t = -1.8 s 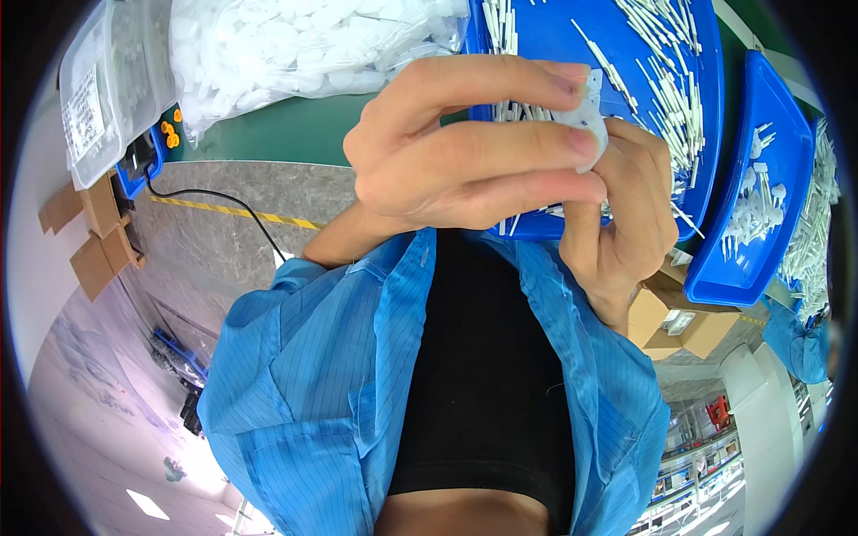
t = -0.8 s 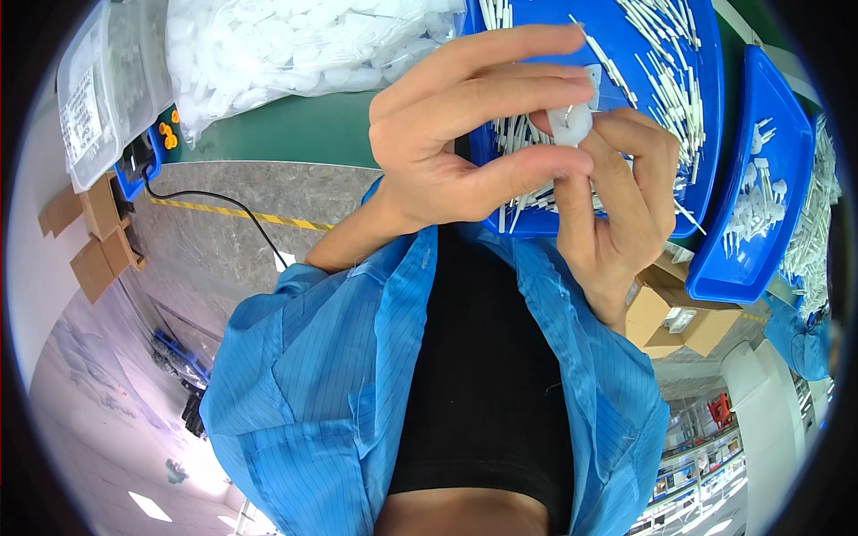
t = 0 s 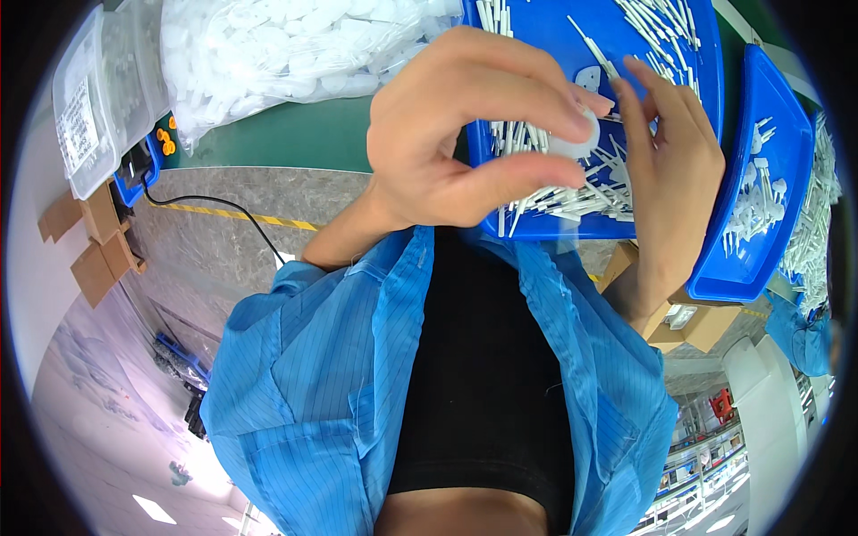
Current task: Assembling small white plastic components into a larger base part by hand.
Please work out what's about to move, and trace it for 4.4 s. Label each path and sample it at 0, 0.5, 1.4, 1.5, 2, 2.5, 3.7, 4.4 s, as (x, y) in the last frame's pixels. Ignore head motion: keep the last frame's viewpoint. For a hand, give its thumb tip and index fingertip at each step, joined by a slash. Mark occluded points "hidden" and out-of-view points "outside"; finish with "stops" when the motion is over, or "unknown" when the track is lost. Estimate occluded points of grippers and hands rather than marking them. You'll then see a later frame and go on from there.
translucent white plastic base: (576, 131) (562, 67) hidden hidden hidden (509, 84) (593, 25) (610, 35)
white pin with metal tip: (568, 214) (548, 132) hidden hidden hidden hidden (571, 73) (579, 93)
white pin with metal tip: hidden hidden hidden hidden hidden hidden (653, 92) (628, 83)
left hand: (552, 178)/(559, 122) (528, 63)/(527, 39) (558, 155)/(553, 136) (552, 173)/(551, 147) (539, 134)/(531, 122) (531, 99)/(521, 78) (542, 3)/(551, 5) (558, 19)/(563, 7)
right hand: (629, 92)/(626, 83) (650, 127)/(658, 126) (594, 267)/(582, 271) (598, 286)/(586, 292) (598, 226)/(588, 238) (692, 222)/(691, 223) (637, 102)/(643, 88) (598, 92)/(613, 90)

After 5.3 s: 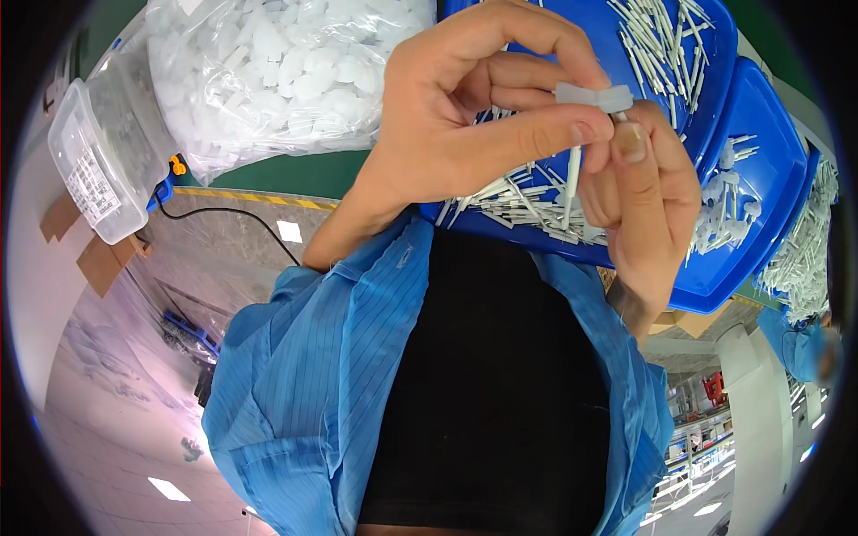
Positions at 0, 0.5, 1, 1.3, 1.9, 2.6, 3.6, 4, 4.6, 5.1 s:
translucent white plastic base: (595, 96) (597, 119) (633, 127) (635, 138) (635, 156) (603, 78) (623, 115) (626, 117) (608, 81) (616, 95)
white pin with metal tip: (572, 181) (583, 196) hidden hidden hidden (575, 149) (580, 165) (588, 158) (567, 136) (566, 149)
white pin with metal tip: (622, 118) (623, 141) hidden hidden hidden (598, 150) (615, 124) (613, 119) (595, 134) (599, 151)
white pin with metal tip: hidden hidden hidden hidden hidden (626, 141) (635, 157) (632, 151) (619, 119) (635, 116)
left hand: (584, 138)/(582, 67) (598, 159)/(604, 91) (592, 143)/(603, 138) (588, 167)/(603, 155) (611, 163)/(619, 140) (568, 90)/(579, 42) (587, 112)/(613, 72) (586, 109)/(599, 75) (552, 73)/(564, 34) (555, 83)/(569, 48)
right hand: (608, 138)/(586, 129) (579, 136)/(601, 122) (617, 134)/(586, 127) (646, 136)/(592, 171) (639, 145)/(648, 143) (603, 148)/(605, 130) (587, 140)/(598, 135) (583, 136)/(605, 129) (601, 133)/(600, 133) (606, 125)/(606, 129)

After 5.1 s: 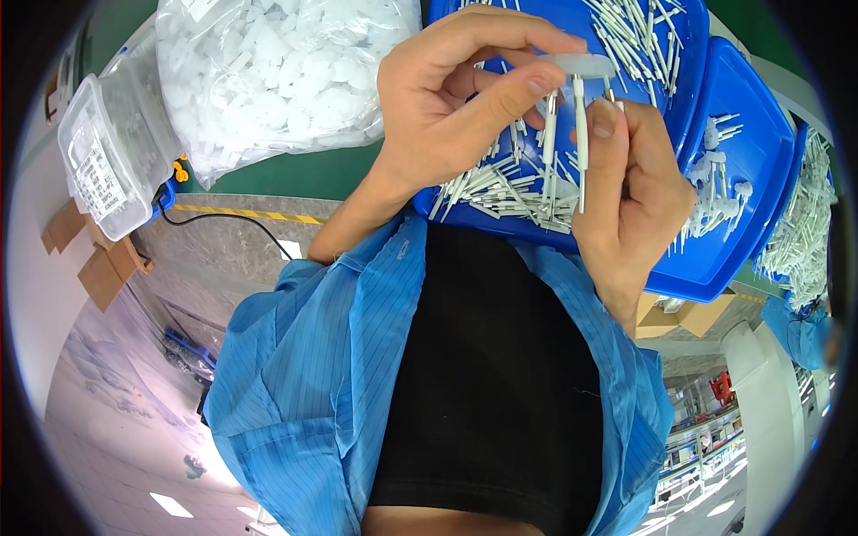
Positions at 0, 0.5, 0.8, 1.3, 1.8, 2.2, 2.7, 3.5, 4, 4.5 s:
translucent white plastic base: (579, 64) (569, 57) (570, 88) (584, 100) (568, 127) (581, 137) (748, 217) (736, 196) (736, 196) hidden
translucent white plastic base: hidden hidden hidden hidden hidden hidden hidden (562, 69) (582, 59) (579, 80)
white pin with metal tip: (550, 137) (531, 124) (554, 156) (537, 155) hidden hidden hidden hidden hidden hidden
white pin with metal tip: (582, 137) (561, 130) (580, 154) (553, 159) hidden hidden hidden hidden hidden hidden
white pin with metal tip: (613, 99) (599, 102) (604, 102) (601, 117) hidden hidden hidden hidden hidden hidden
white pin with metal tip: hidden hidden hidden hidden hidden hidden hidden (568, 132) (605, 91) (598, 100)
left hand: (535, 76)/(546, 42) (528, 66)/(537, 31) (561, 108)/(563, 51) (563, 130)/(566, 83) (572, 163)/(589, 110) (564, 163)/(581, 149) (558, 107)/(560, 62) (558, 84)/(571, 64) (546, 74)/(558, 42) (549, 94)/(556, 54)
right hand: (585, 110)/(586, 115) (579, 117)/(579, 120) (588, 114)/(580, 112) (567, 121)/(573, 108) (567, 136)/(572, 116) (583, 143)/(571, 109) (760, 236)/(753, 209) (575, 158)/(564, 132) (591, 107)/(603, 93) (582, 111)/(580, 124)

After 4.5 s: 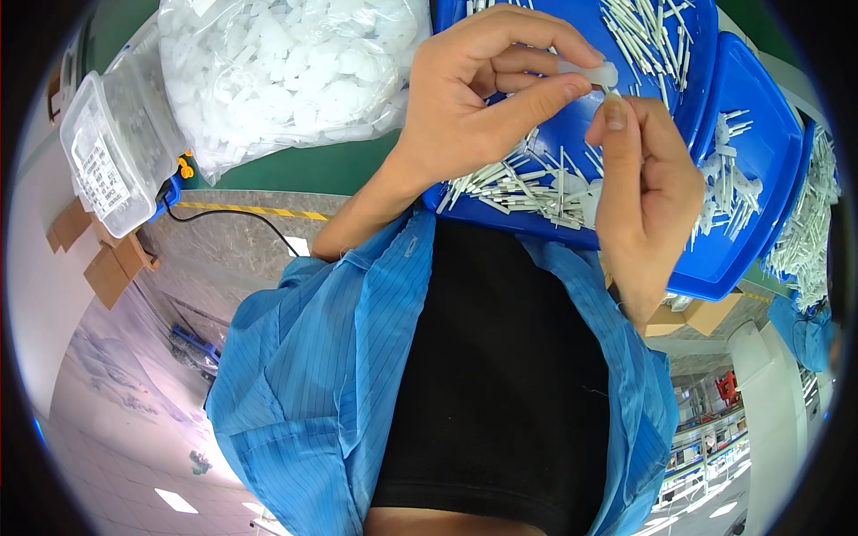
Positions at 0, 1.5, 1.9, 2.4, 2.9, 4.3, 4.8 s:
translucent white plastic base: (591, 74) (582, 115) (592, 105) (592, 102) (586, 102) (572, 45) (570, 58)
white pin with metal tip: (611, 94) (614, 175) hidden hidden hidden (565, 115) (566, 134)
left hand: (561, 87)/(568, 47) (593, 143)/(597, 85) (594, 142)/(597, 95) (576, 143)/(587, 137) (567, 150)/(578, 142) (545, 51)/(536, 22) (546, 77)/(538, 34)
right hand: (596, 106)/(593, 119) (564, 145)/(568, 108) (576, 157)/(584, 120) (609, 108)/(578, 128) (597, 98)/(575, 97) (576, 100)/(570, 97) (570, 95)/(569, 95)

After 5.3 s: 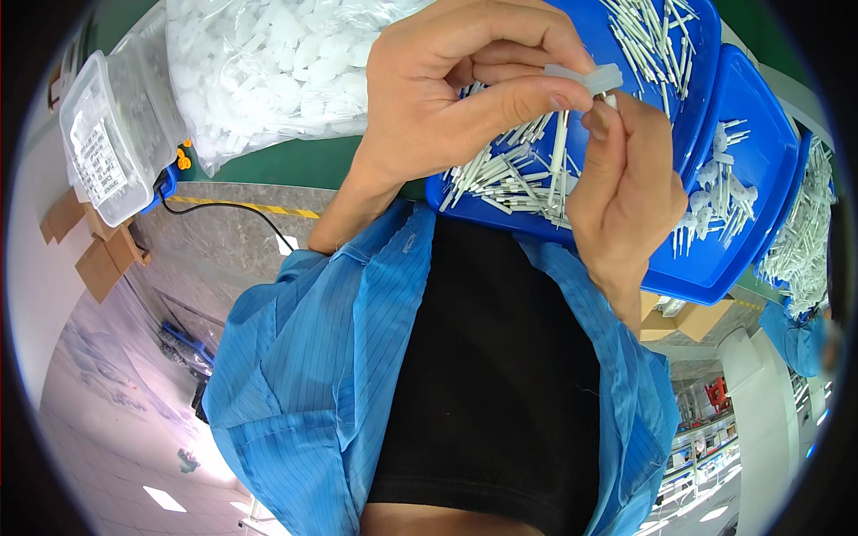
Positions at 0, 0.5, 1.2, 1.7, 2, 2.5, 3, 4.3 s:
translucent white plastic base: (590, 78) (594, 122) (594, 103) (584, 35) (583, 43) (573, 73) (598, 122) (567, 142)
white pin with metal tip: (559, 147) (558, 157) (556, 172) (554, 115) (552, 121) (555, 143) (546, 167) hidden
white pin with metal tip: (610, 100) (620, 176) (576, 169) (580, 111) (580, 117) (568, 143) (554, 169) hidden
white pin with metal tip: hidden hidden hidden (612, 91) (613, 99) (605, 94) (611, 136) hidden
left hand: (559, 104)/(562, 53) (548, 133)/(577, 71) (557, 135)/(560, 51) (532, 42)/(533, 7) (534, 55)/(537, 20) (558, 109)/(556, 55) (582, 145)/(590, 93) (575, 163)/(607, 121)
right hand: (572, 108)/(581, 103) (560, 130)/(583, 113) (571, 91)/(571, 49) (594, 102)/(589, 109) (587, 103)/(589, 113) (593, 110)/(577, 112) (561, 125)/(586, 110) (594, 153)/(597, 113)

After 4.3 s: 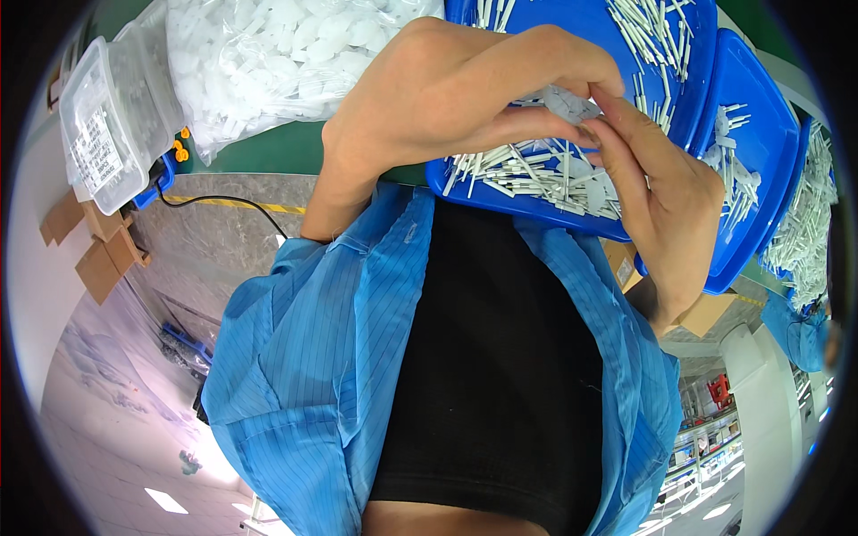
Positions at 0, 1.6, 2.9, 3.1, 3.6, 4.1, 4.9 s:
translucent white plastic base: (566, 105) (666, 120) (757, 170) stops
translucent white plastic base: (610, 178) (610, 178) (583, 30) (586, 31) (591, 38) (591, 38) (594, 56)
white pin with metal tip: hidden hidden hidden (568, 100) (606, 80) (618, 115) (612, 84)
left hand: (576, 141)/(606, 96) (545, 156)/(557, 136) (548, 32)/outside (558, 44)/outside (555, 57)/(564, 20) (557, 64)/(561, 25) (558, 77)/(567, 41)
right hand: (594, 134)/(595, 93) (620, 176)/(618, 152) (530, 119)/(527, 90) (562, 128)/(562, 111) (595, 89)/(589, 85) (588, 97)/(594, 98) (585, 94)/(589, 92)

